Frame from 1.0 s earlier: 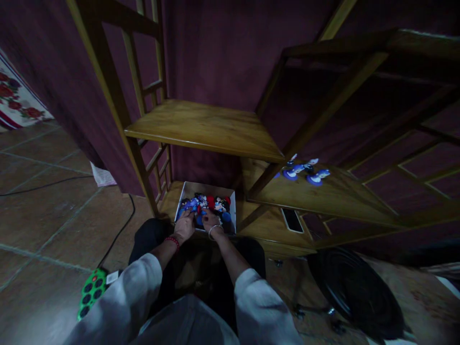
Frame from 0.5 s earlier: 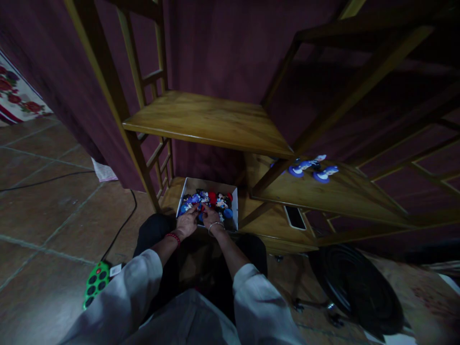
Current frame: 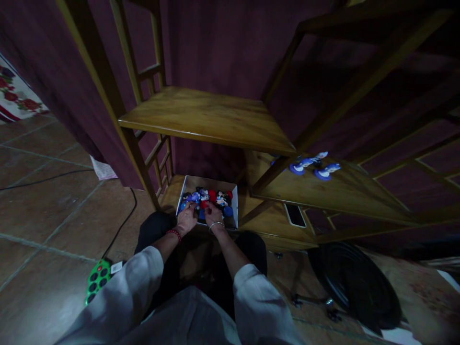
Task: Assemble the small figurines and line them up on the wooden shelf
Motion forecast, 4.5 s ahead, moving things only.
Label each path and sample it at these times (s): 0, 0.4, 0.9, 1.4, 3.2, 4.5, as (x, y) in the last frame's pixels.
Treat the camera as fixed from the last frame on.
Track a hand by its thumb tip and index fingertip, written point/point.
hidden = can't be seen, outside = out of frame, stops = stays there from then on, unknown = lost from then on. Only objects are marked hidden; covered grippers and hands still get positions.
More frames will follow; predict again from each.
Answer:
red and black figurine: (206, 204) (205, 203) (207, 199) (211, 196) stops
left hand: (195, 213)/(198, 205) (195, 215)/(198, 203) (197, 217)/(204, 209) (200, 220)/(205, 211) (202, 218)/(209, 218) (197, 208)/(203, 201)

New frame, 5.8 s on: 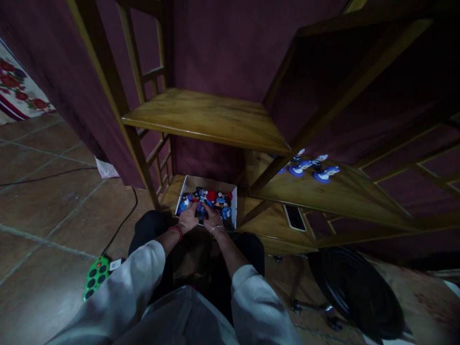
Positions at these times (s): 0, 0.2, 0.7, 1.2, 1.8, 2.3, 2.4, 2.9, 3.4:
round purple figurine base: (201, 208) (201, 210) (198, 213) (198, 216) (198, 215) (200, 215) (200, 213) (200, 214) (199, 217)

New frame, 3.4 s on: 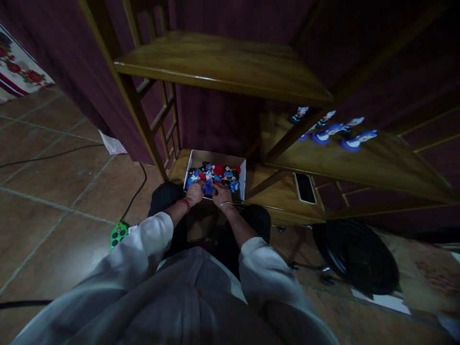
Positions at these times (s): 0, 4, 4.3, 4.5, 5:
left hand: (202, 188)/(206, 184) (207, 186)/(211, 180) (209, 189)/(213, 185) stops
right hand: (216, 190)/(210, 185) (225, 183)/(228, 182) stops

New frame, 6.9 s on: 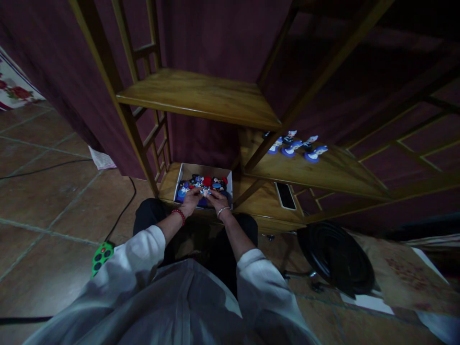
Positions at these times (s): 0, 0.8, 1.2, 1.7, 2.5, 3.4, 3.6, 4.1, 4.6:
light blue and white figurine: hidden hidden (224, 195) (224, 195) (224, 195) hidden hidden (216, 197) (210, 193)
black, white and blue figurine: (206, 192) (200, 194) (198, 191) (195, 193) (196, 194) (198, 195) (198, 196) (198, 195) hidden
left hand: (204, 195)/(204, 190) (203, 193)/(202, 193) (196, 193)/(192, 192) (196, 194)/(192, 193) (198, 199)/(194, 196) (199, 200)/(197, 197) (199, 200)/(196, 197) (198, 199)/(196, 197) (197, 194)/(195, 193)
right hand: (206, 194)/(207, 191) (201, 194)/(201, 192) (205, 199)/(201, 196) (205, 199)/(200, 195) (205, 195)/(202, 195) (222, 198)/(221, 191) (222, 199)/(221, 190) (218, 198)/(218, 196) (214, 192)/(213, 188)

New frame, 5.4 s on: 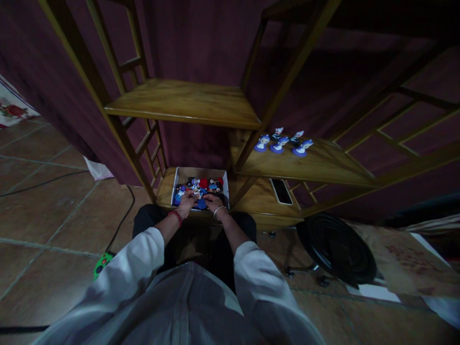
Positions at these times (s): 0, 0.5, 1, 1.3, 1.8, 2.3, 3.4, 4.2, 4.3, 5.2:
light blue and white figurine: (203, 195) (202, 197) (202, 196) (205, 196) (205, 196) (206, 193) (205, 184) stops
left hand: (199, 194)/(198, 193) (202, 198)/(201, 197) (199, 200)/(200, 196) (201, 202)/(201, 197) (202, 202)/(200, 194) (203, 198)/(202, 190) (201, 188)/(200, 184) (198, 184)/(199, 184) stops

